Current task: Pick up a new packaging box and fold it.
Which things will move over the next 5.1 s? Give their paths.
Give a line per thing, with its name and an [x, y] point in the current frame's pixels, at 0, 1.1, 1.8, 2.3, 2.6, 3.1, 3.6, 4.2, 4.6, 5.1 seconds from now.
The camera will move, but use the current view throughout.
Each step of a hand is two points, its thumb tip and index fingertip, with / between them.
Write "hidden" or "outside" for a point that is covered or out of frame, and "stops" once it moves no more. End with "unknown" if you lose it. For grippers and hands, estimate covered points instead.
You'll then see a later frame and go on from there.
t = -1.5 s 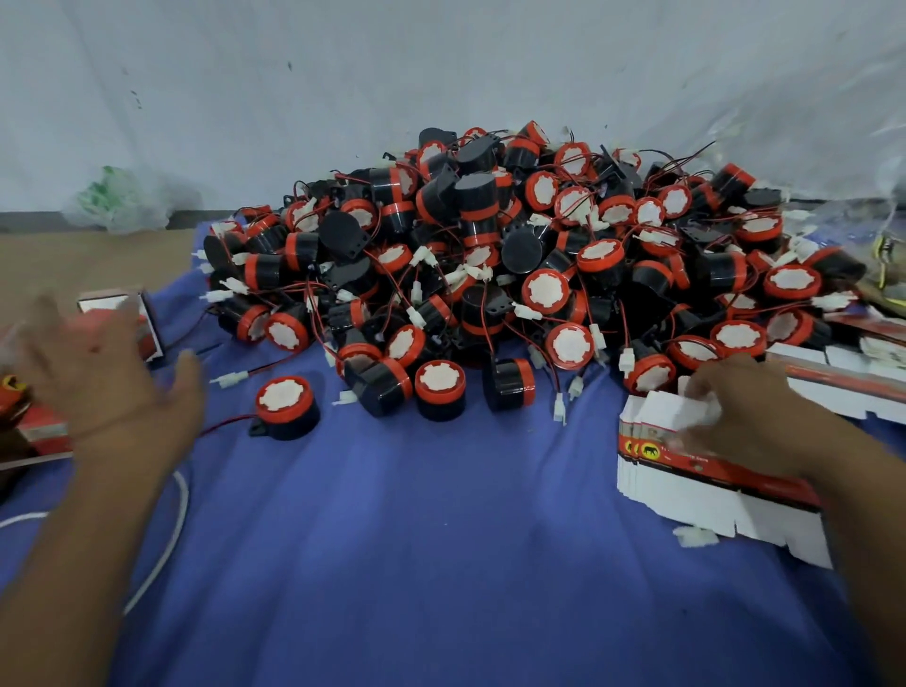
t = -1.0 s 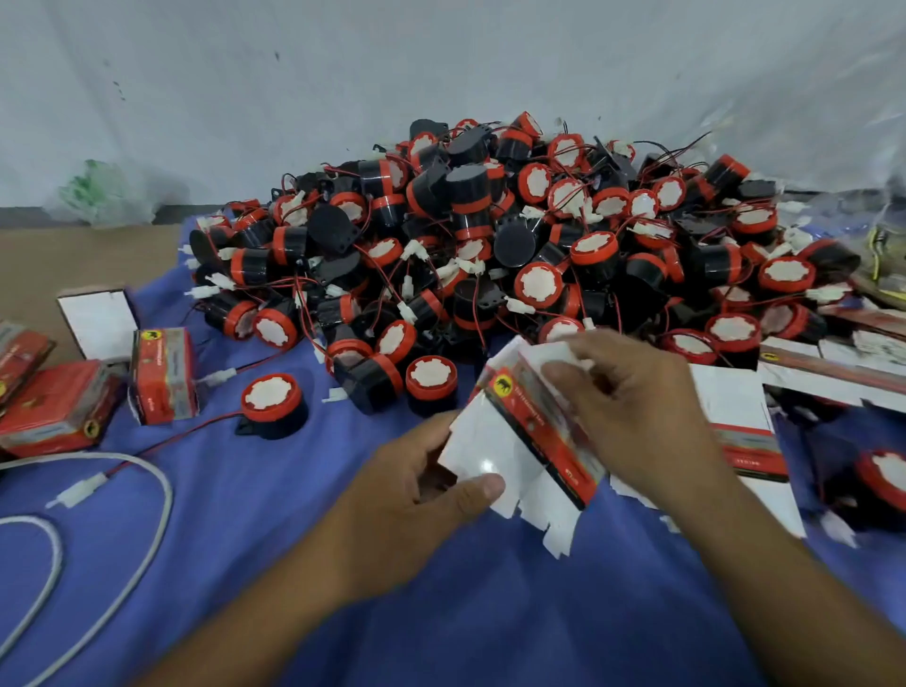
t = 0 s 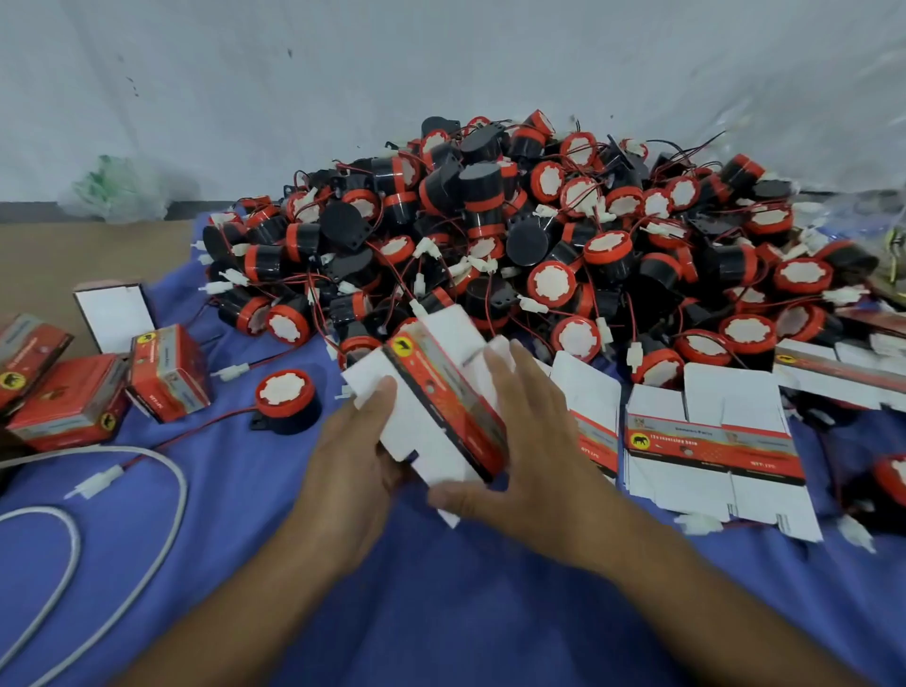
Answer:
red and white folding box: [436, 404] [476, 423] [459, 410] [498, 429] [493, 456] [456, 472] [491, 444] [459, 421] [470, 412] [474, 423]
left hand: [386, 381]/[428, 367] [462, 428]/[442, 339] [433, 418]/[422, 347] [483, 441]/[476, 354] [511, 485]/[501, 374] [437, 426]/[462, 390] [503, 467]/[481, 380] [441, 402]/[434, 343] [500, 459]/[445, 346] [507, 461]/[458, 354]
right hand: [430, 496]/[485, 346] [455, 465]/[446, 371] [500, 408]/[491, 376] [504, 422]/[473, 364] [467, 478]/[470, 377] [472, 483]/[454, 390] [483, 412]/[487, 404] [479, 410]/[468, 383] [510, 379]/[468, 407] [473, 411]/[462, 343]

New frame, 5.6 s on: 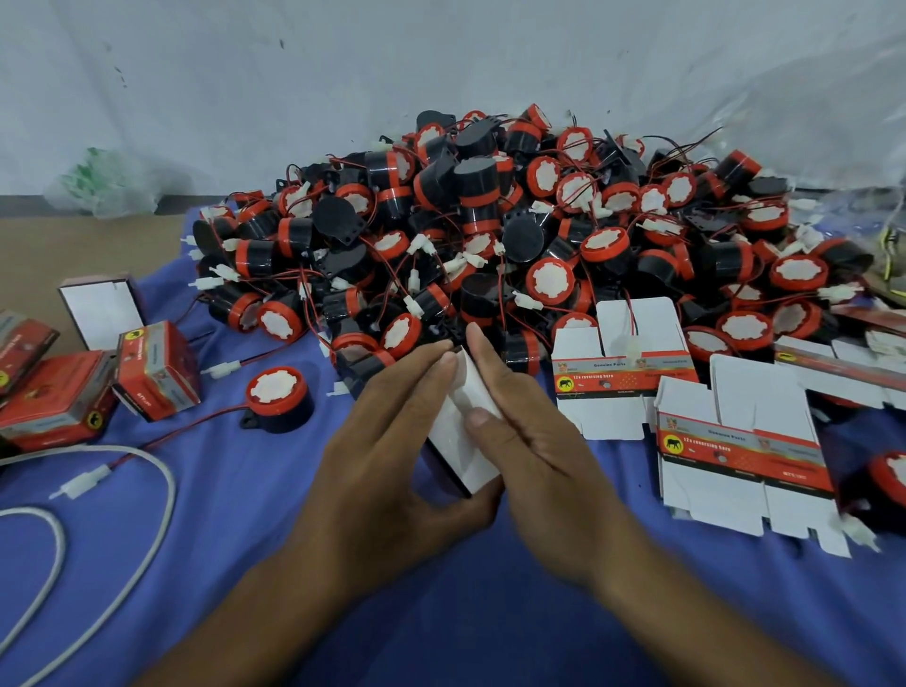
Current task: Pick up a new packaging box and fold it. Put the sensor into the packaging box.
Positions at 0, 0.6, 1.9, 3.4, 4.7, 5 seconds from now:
red and white folding box: [463, 425] [471, 429] [323, 318] [475, 426] [457, 412] [466, 407]
black and red round sensor: [430, 372] [430, 372] [430, 372] [481, 430] hidden hidden
left hand: [502, 466]/[450, 356] [507, 455]/[444, 354] [338, 373]/[308, 340] [420, 433]/[448, 440] [434, 460]/[420, 413] [444, 447]/[435, 425]
right hand: [469, 408]/[468, 326] [460, 406]/[457, 334] [470, 401]/[482, 364] [489, 463]/[453, 438] [411, 484]/[415, 473] [424, 484]/[412, 473]

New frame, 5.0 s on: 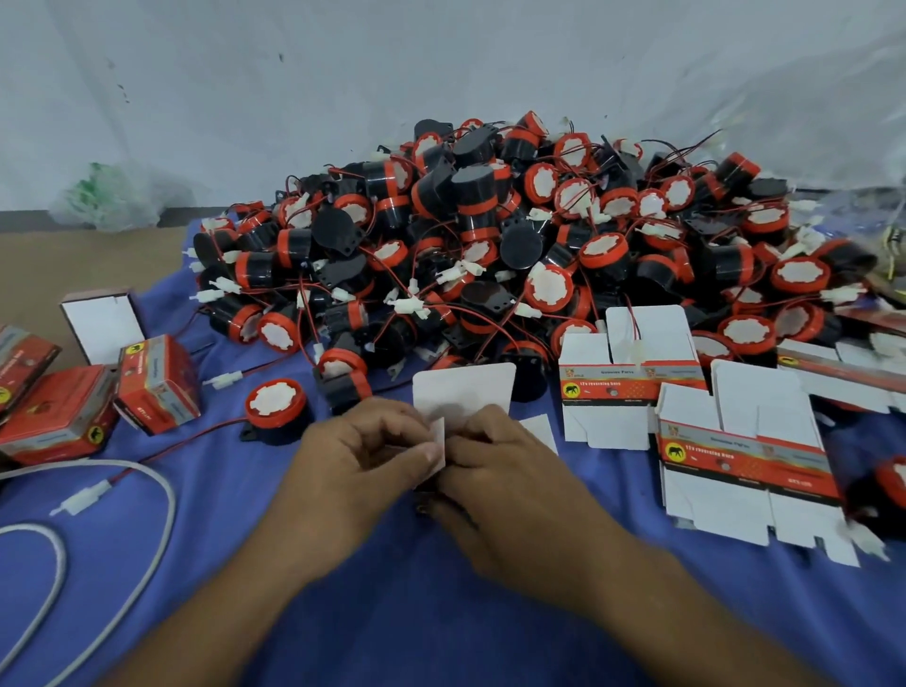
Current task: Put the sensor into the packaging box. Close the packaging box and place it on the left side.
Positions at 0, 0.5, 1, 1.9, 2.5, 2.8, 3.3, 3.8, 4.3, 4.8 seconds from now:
red and white folding box: [464, 418] [464, 448] [466, 495] [463, 497] [452, 478] [449, 481] [449, 471] [416, 424] [282, 405] [47, 372]
left hand: [443, 458]/[433, 436] [434, 451]/[437, 452] [427, 469]/[441, 468] [455, 506]/[466, 442] [455, 512]/[480, 460] [449, 508]/[470, 458] [454, 505]/[459, 435] [421, 467]/[407, 405] unknown
right hand: [422, 497]/[411, 485] [526, 405]/[524, 388] [477, 488]/[448, 443] [463, 494]/[449, 444] [465, 489]/[447, 417] [456, 521]/[445, 418] [472, 444]/[457, 433] [478, 439]/[483, 393] unknown

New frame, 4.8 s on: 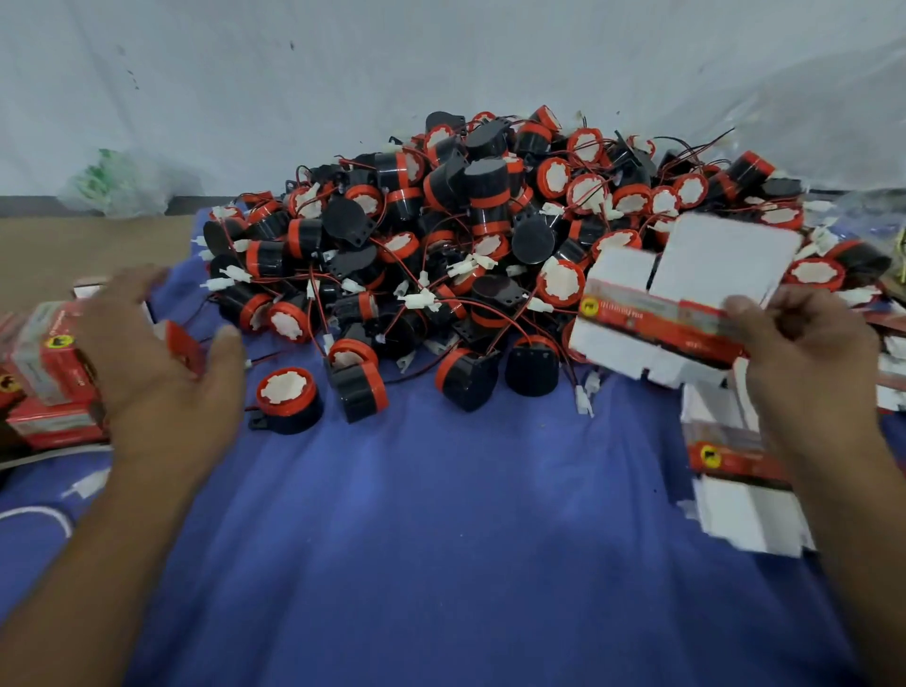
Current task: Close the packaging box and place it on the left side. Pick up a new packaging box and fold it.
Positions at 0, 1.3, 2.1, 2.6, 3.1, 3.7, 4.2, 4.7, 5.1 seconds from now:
red and white folding box: hidden [467, 412] [491, 447] [466, 447] [496, 433] [438, 446] [489, 445] [484, 449] [456, 453]

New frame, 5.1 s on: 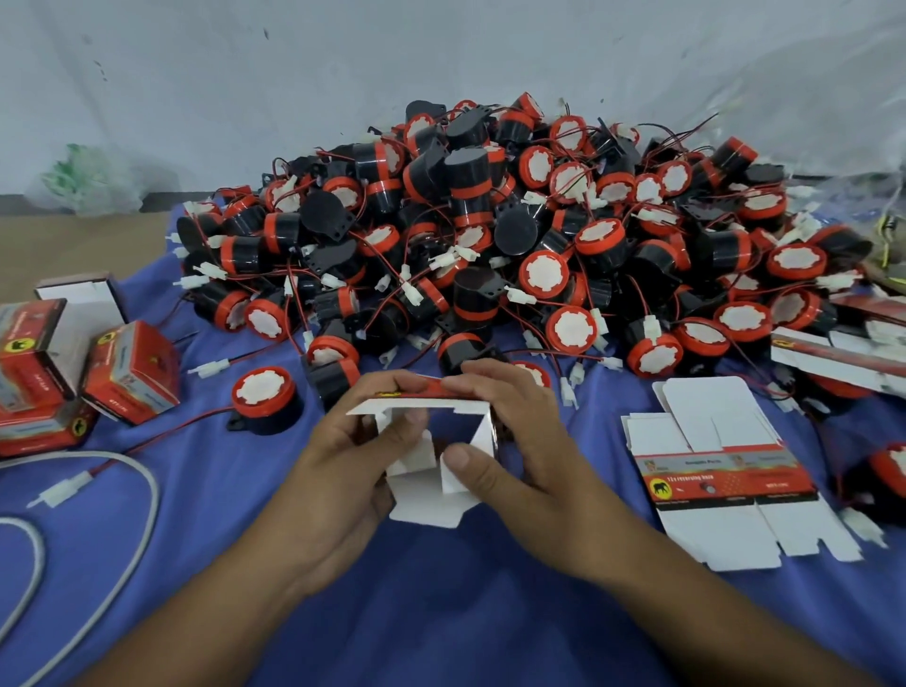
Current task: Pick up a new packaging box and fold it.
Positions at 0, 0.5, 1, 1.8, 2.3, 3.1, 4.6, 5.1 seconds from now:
red and white folding box: [432, 450] [453, 424] [442, 403] [458, 459] [422, 434] [440, 429] [458, 450] [458, 447]
left hand: [424, 415]/[435, 393] [447, 441]/[447, 394] [413, 414]/[418, 368] [491, 539]/[451, 471] [452, 464]/[445, 399] [482, 456]/[446, 352] [505, 474]/[442, 363] [511, 475]/[439, 362]
right hand: [450, 441]/[438, 382] [471, 423]/[458, 373] [482, 418]/[478, 340] [469, 443]/[455, 400] [464, 424]/[472, 370] [447, 420]/[453, 365] [466, 421]/[470, 335] [457, 415]/[465, 335]

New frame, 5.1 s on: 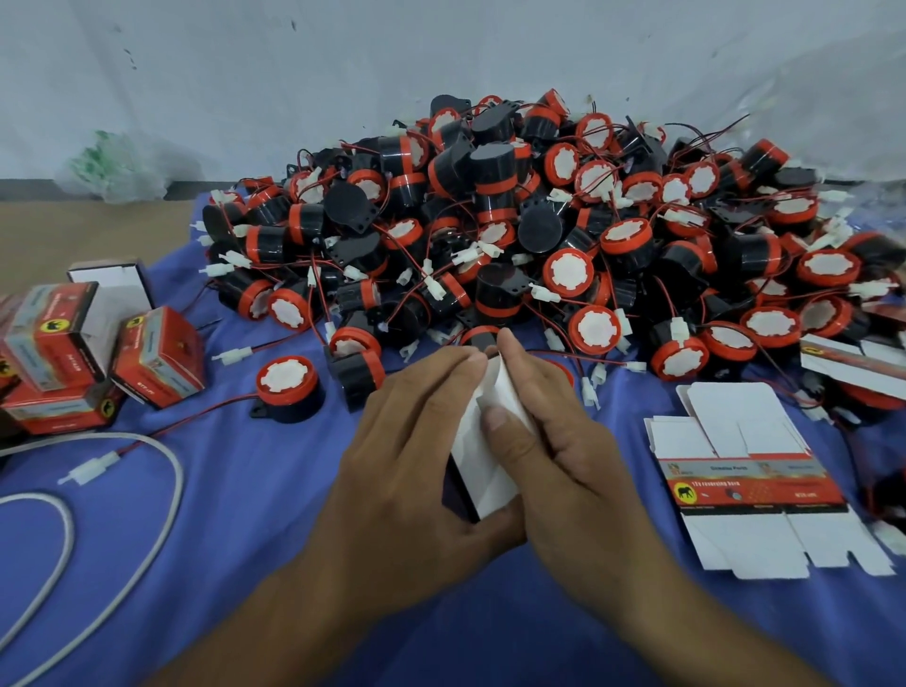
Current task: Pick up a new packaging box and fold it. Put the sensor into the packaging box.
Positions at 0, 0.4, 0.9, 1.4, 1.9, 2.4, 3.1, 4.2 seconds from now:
red and white folding box: [488, 442] [489, 445] [490, 446] [496, 424] [487, 423] [490, 441] [470, 441] [492, 426]
black and red round sensor: [556, 373] [556, 373] [556, 373] [556, 373] [556, 373] [557, 383] [524, 365] [522, 418]
left hand: [542, 472]/[470, 356] [535, 468]/[478, 366] [553, 490]/[492, 352] [479, 480]/[437, 415] [480, 503]/[470, 440] [466, 509]/[459, 419] [463, 491]/[453, 409] [443, 437]/[481, 429]
right hand: [489, 409]/[499, 329] [484, 425]/[476, 339] [481, 417]/[475, 359] [503, 501]/[535, 443] [483, 490]/[511, 430] [531, 405]/[534, 353] [521, 389]/[520, 312] [487, 430]/[529, 433]

